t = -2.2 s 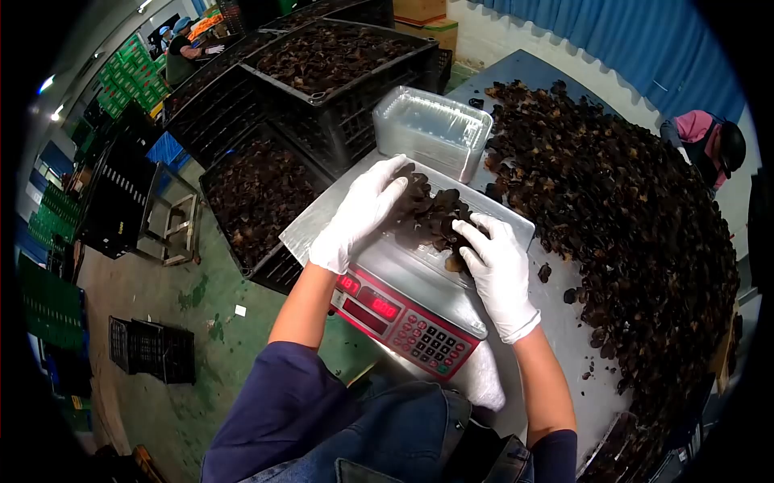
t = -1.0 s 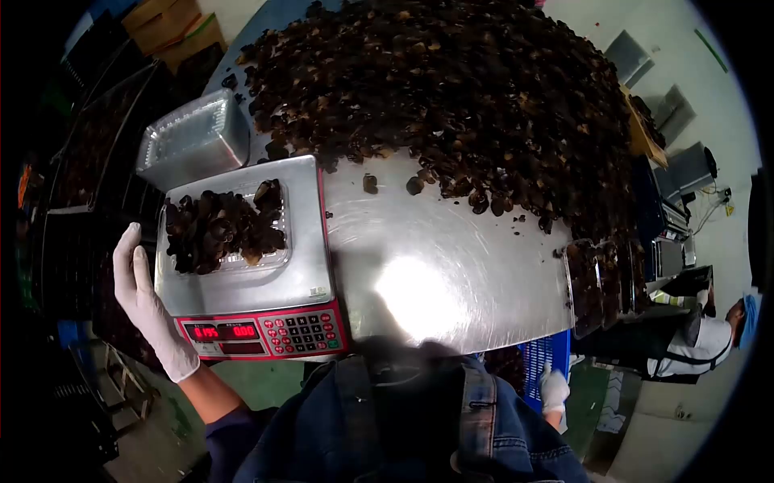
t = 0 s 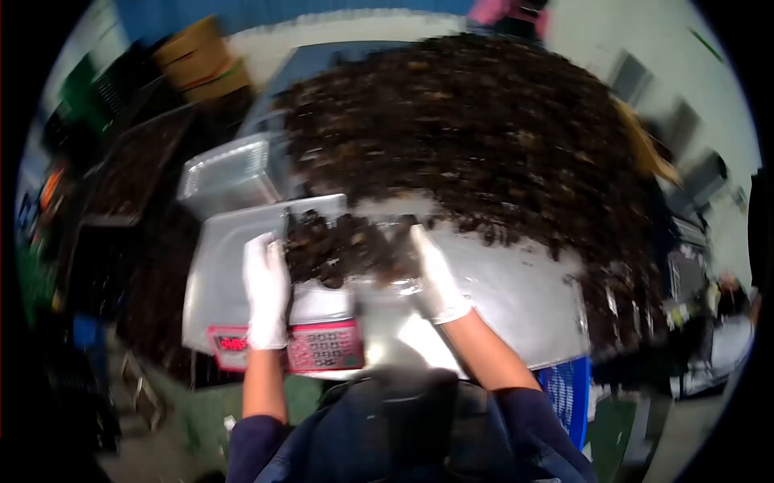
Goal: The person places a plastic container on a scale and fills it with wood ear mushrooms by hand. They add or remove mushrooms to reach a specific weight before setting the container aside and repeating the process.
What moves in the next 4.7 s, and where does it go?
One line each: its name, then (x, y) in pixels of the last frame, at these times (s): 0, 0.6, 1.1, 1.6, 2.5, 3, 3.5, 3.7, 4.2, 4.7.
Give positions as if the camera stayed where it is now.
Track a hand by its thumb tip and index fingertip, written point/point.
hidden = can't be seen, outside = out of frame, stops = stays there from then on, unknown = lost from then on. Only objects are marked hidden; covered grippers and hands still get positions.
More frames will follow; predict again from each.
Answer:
clear plastic tray of mushrooms: (353, 251) (634, 293) (635, 304) (639, 306) (642, 292) stops
clear plastic tray: hidden hidden hidden (232, 173) (225, 171) (241, 215) (275, 259) stops
left hand: (273, 244)/(269, 236) (468, 267)/(467, 242) (353, 210)/(356, 193) (231, 177)/(237, 172) (230, 172)/(231, 166) (266, 257)/(276, 234) (416, 328)/(422, 291) (440, 325)/(439, 287) (476, 279)/(470, 269) (476, 246)/(476, 236)
right hand: (415, 229)/(393, 239) (666, 322)/(657, 312) (653, 331)/(644, 324) (647, 342)/(647, 336) (306, 209)/(297, 193) (436, 234)/(435, 221) (524, 282)/(537, 260) (509, 289)/(520, 263) (490, 286)/(496, 269) (495, 265)/(503, 252)

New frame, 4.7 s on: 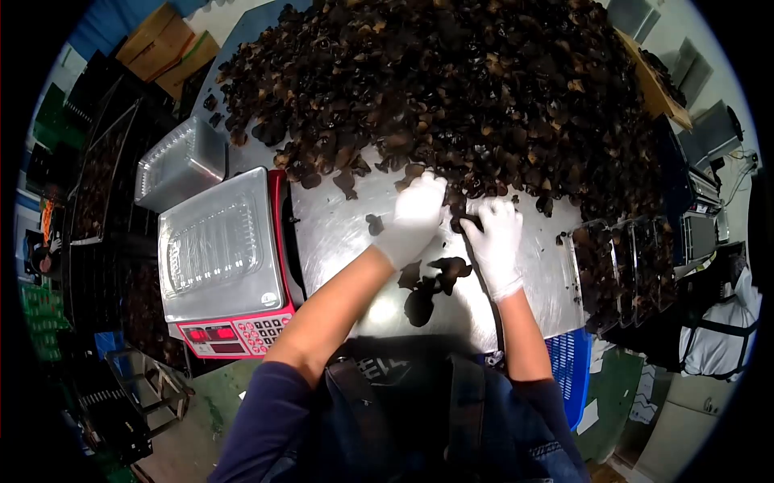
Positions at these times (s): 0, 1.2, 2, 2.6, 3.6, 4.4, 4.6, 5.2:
large handful of wood ear mushrooms: (431, 285) (431, 285) (431, 285) (431, 285) (420, 284) (395, 286) (381, 295) (381, 295)
left hand: (438, 204)/(438, 192) (431, 182)/(431, 169) (391, 254)/(382, 237) (424, 294)/(418, 284) (407, 269)/(407, 256) (378, 250)/(382, 229) (384, 249)/(382, 228) (442, 221)/(444, 211)
right hand: (466, 226)/(474, 209) (499, 239)/(502, 216) (467, 262)/(468, 253) (484, 305)/(503, 274) (458, 259)/(456, 251) (438, 306)/(423, 282) (473, 267)/(471, 252) (486, 251)/(489, 238)

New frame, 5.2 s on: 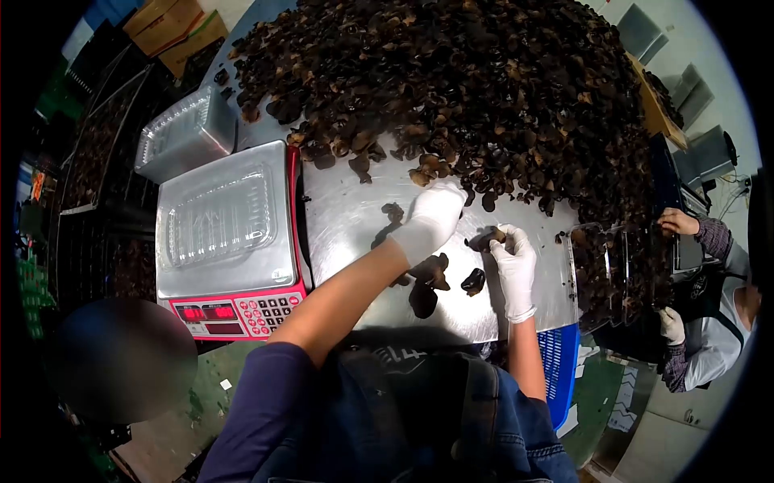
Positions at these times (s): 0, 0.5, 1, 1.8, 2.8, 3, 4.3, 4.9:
large handful of wood ear mushrooms: (423, 272) (423, 272) (424, 274) (312, 246) (207, 219) stops
left hand: (453, 211)/(454, 202) (393, 251)/(382, 205) (393, 280)/(426, 219) (332, 254)/(329, 216) (357, 309)/(360, 277) (389, 278)/(393, 271) (188, 210)/(186, 178) (419, 149)/(402, 130)
right hand: (494, 242)/(497, 230) (462, 203)/(465, 190) (421, 316)/(456, 256) (360, 256)/(344, 210) (453, 239)/(459, 214) (420, 246)/(421, 225) (406, 152)/(407, 153) (511, 293)/(512, 289)

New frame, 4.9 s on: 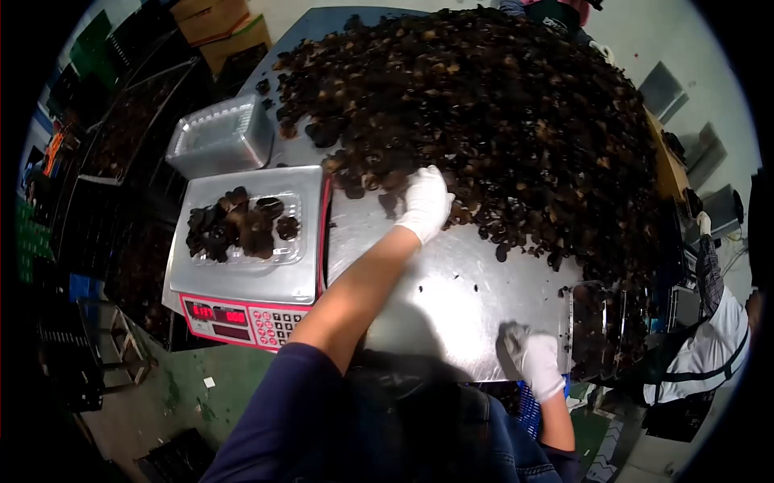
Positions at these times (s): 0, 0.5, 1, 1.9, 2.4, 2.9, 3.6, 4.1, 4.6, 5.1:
left hand: (445, 194)/(432, 174) (443, 276)/(435, 235) (511, 396)/(514, 390) (456, 292)/(428, 241) (458, 292)/(432, 237) (456, 285)/(431, 238) (456, 289)/(434, 238) (455, 292)/(443, 239) (460, 284)/(468, 276) (282, 204)/(283, 187)
right hand: (511, 339)/(512, 335) (499, 233)/(510, 209) (527, 227)/(538, 209) (466, 291)/(466, 287) (508, 250)/(517, 245) (452, 297)/(453, 285) (494, 243)/(504, 236) (523, 320)/(520, 311) (468, 319)/(491, 281) (470, 316)/(498, 285)

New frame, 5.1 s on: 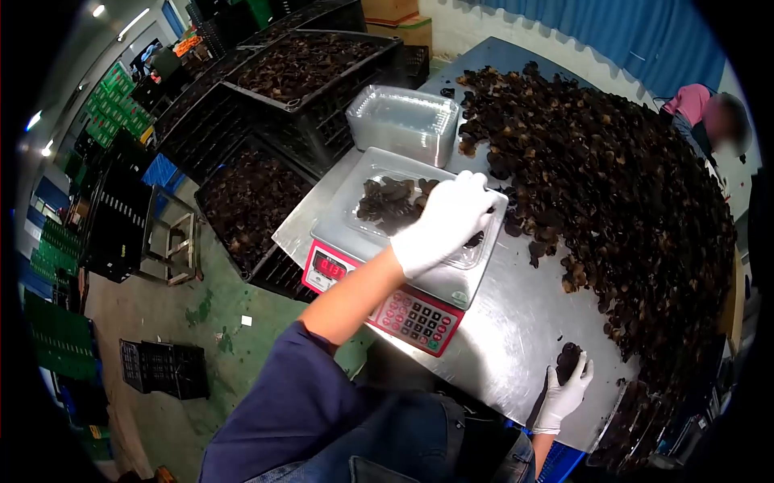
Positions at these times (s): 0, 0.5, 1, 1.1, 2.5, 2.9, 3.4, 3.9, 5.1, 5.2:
clear plastic tray: (417, 215) (417, 215) (417, 215) (417, 215) (417, 215) (417, 215) (417, 215) (417, 215) (445, 223) (461, 232)
large handful of wood ear mushrooms: (397, 203) (397, 203) (397, 203) (397, 203) (397, 203) (397, 203) (397, 203) (397, 203) (439, 222) (453, 230)
small handful of wood ear mushrooms: (567, 361) (565, 371) (518, 250) (461, 213) (476, 206) (476, 206) (476, 206) (476, 206) (498, 218) (510, 227)
left hand: (489, 217)/(492, 204) (406, 175)/(407, 144) (382, 179)/(383, 154) (400, 192)/(405, 177) (496, 366)/(501, 356) (553, 303)/(576, 280) (560, 243)/(567, 229) (378, 175)/(378, 163) (393, 194)/(397, 173) (405, 203)/(410, 180)
right hand: (553, 371)/(588, 354) (557, 373)/(569, 370) (505, 246)/(510, 239) (451, 216)/(459, 198) (579, 362)/(584, 353) (559, 353)/(580, 343) (548, 312)/(557, 294) (546, 438)/(555, 426) (540, 260)/(532, 253) (541, 245)/(518, 248)

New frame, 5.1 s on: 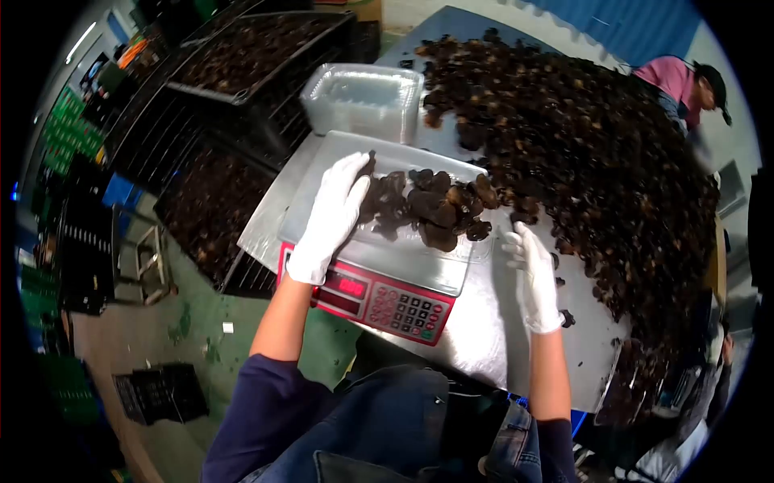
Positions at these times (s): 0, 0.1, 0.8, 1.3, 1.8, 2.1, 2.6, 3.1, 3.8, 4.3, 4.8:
clear plastic tray: (423, 206) (441, 213) (580, 381) (635, 400) (632, 404) (635, 399) (648, 389) stops
clear plastic tray: hidden hidden hidden hidden hidden (366, 95) (371, 94) (368, 142) (381, 198) stops
large handful of wood ear mushrooms: (417, 206) (433, 213) (582, 380) (636, 400) (632, 404) (635, 399) (648, 389) stops
left hand: (363, 181)/(365, 158) (378, 190)/(380, 164) (586, 351)/(604, 327) (623, 377)/(642, 358) (433, 133)/(441, 114) (375, 109)/(382, 104) (381, 109)/(387, 105) (392, 202)/(414, 176) (467, 317)/(489, 292) (542, 336)/(556, 310) (532, 331)/(539, 317)
right hand: (528, 235)/(517, 227) (528, 220)/(502, 224) (609, 417)/(604, 398) (628, 449)/(627, 441) (636, 430)/(634, 421) (634, 431)/(631, 425) (649, 367)/(655, 360) (465, 168)/(472, 140) (550, 314)/(571, 290) (562, 355)/(595, 344) (585, 309)/(607, 292)

